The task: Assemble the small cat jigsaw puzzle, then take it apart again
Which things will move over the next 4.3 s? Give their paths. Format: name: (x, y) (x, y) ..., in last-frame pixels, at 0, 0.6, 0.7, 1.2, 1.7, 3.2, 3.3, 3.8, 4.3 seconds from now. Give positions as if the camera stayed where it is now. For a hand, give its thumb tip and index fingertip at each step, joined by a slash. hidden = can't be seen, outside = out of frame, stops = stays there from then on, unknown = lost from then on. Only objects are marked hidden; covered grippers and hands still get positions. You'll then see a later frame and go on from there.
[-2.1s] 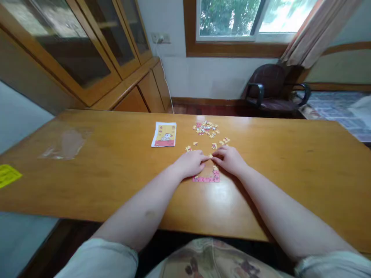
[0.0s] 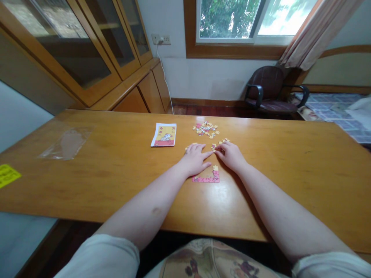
left hand: (211, 164)/(213, 152) (212, 164)/(213, 152) (212, 164)/(213, 152) (207, 154)/(206, 147) (189, 146)/(191, 144) (191, 147)/(194, 147) (189, 146)/(193, 146) (193, 154)/(193, 151) (195, 153)/(197, 153)

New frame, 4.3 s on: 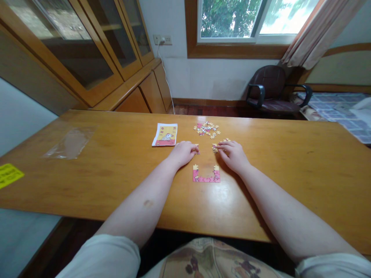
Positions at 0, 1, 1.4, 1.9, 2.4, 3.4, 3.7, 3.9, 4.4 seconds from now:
yellow puzzle edge piece: (197, 151) (205, 156) (208, 159) (210, 160) (211, 160) (214, 164) stops
left hand: (196, 152)/(198, 153) (203, 158)/(202, 157) (206, 159)/(207, 159) (207, 159)/(206, 160) (207, 159)/(207, 159) (214, 178)/(216, 174) (214, 178)/(216, 175) stops
right hand: (219, 149)/(216, 150) (217, 152)/(213, 151) (210, 162)/(209, 160) (212, 161)/(212, 161) (215, 161)/(215, 163) (219, 164)/(215, 165) (218, 165)/(217, 165) (218, 163)/(218, 165) (220, 162)/(220, 168)

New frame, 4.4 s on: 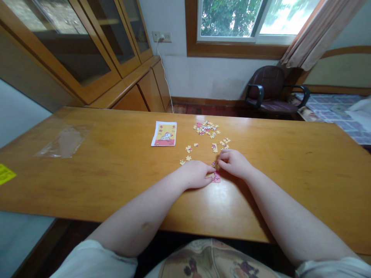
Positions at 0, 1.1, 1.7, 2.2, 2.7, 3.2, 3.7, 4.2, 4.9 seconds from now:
yellow patterned puzzle piece: hidden hidden (223, 149) (224, 149) (214, 156) stops
left hand: (215, 178)/(214, 177) (205, 160)/(205, 160) (212, 167)/(216, 156) (213, 165)/(214, 155) stops
right hand: (220, 162)/(220, 168) (220, 154)/(216, 154) (229, 148)/(227, 148) (226, 150)/(225, 150) (218, 157)/(215, 157) (217, 155)/(216, 155) (217, 157)/(214, 155) (217, 156)/(216, 158) (217, 156)/(216, 159)

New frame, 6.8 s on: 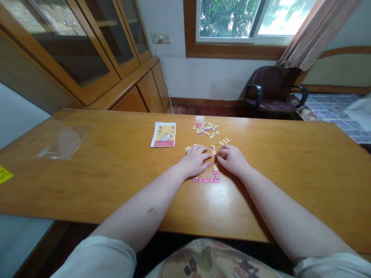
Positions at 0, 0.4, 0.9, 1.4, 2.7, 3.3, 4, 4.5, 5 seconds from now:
pale yellow puzzle piece: hidden hidden hidden hidden (224, 148) (224, 148) (215, 158) stops
left hand: (210, 164)/(213, 158) (210, 162)/(212, 157) (184, 145)/(186, 145) (185, 146)/(187, 148) (191, 147)/(192, 149) (191, 147)/(192, 150) (208, 165)/(212, 166) (206, 170)/(214, 169) (207, 170)/(215, 169)
right hand: (218, 156)/(216, 158) (217, 155)/(216, 158) (229, 148)/(225, 145) (225, 149)/(222, 147) (226, 148)/(225, 149) (226, 149)/(225, 149) (217, 156)/(218, 157) stops

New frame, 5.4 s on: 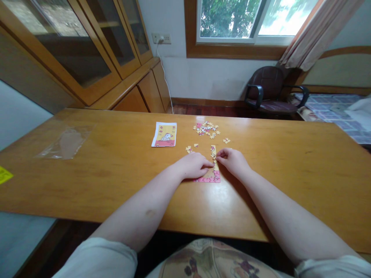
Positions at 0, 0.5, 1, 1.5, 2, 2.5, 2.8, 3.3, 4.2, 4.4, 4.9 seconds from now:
pale yellow puzzle piece: (215, 159) (228, 147) (227, 147) (231, 149) (231, 149) (231, 149) (231, 149) (231, 149) hidden hidden hidden
tiny yellow puzzle piece: (228, 141) (228, 141) (228, 141) (228, 141) (231, 143) (232, 144) (232, 144) (232, 146) (220, 149) stops
left hand: (207, 169)/(215, 168) (207, 170)/(215, 168) (209, 170)/(215, 168) (206, 161)/(208, 163) (187, 146)/(188, 147) (179, 145)/(181, 145) (176, 144)/(181, 144) (177, 143)/(178, 144) (181, 144)/(183, 145) (185, 147)/(188, 148) (185, 147)/(188, 148)
right hand: (218, 158)/(217, 158) (228, 147)/(230, 146) (229, 147)/(228, 146) (237, 146)/(231, 142) (235, 144)/(232, 140) (235, 145)/(233, 144) (238, 145)/(233, 144) (235, 146)/(233, 146) (222, 149)/(220, 150) stops

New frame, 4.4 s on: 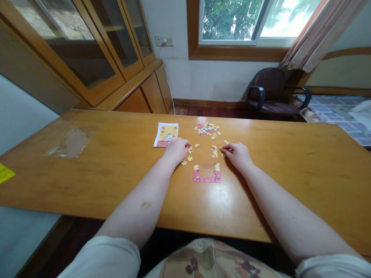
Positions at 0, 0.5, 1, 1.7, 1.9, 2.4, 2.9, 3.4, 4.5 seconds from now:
yellow speckled puzzle piece: (184, 162) (184, 162) (184, 162) (184, 162) (184, 162) (184, 162) (184, 162) (188, 161) (194, 159)
left hand: (186, 147)/(189, 148) (186, 147)/(190, 148) (192, 151)/(193, 152) (182, 164)/(184, 163) (182, 164)/(184, 163) (185, 167)/(192, 161) (182, 157)/(185, 158) (186, 162)/(186, 160) (191, 160)/(192, 159)

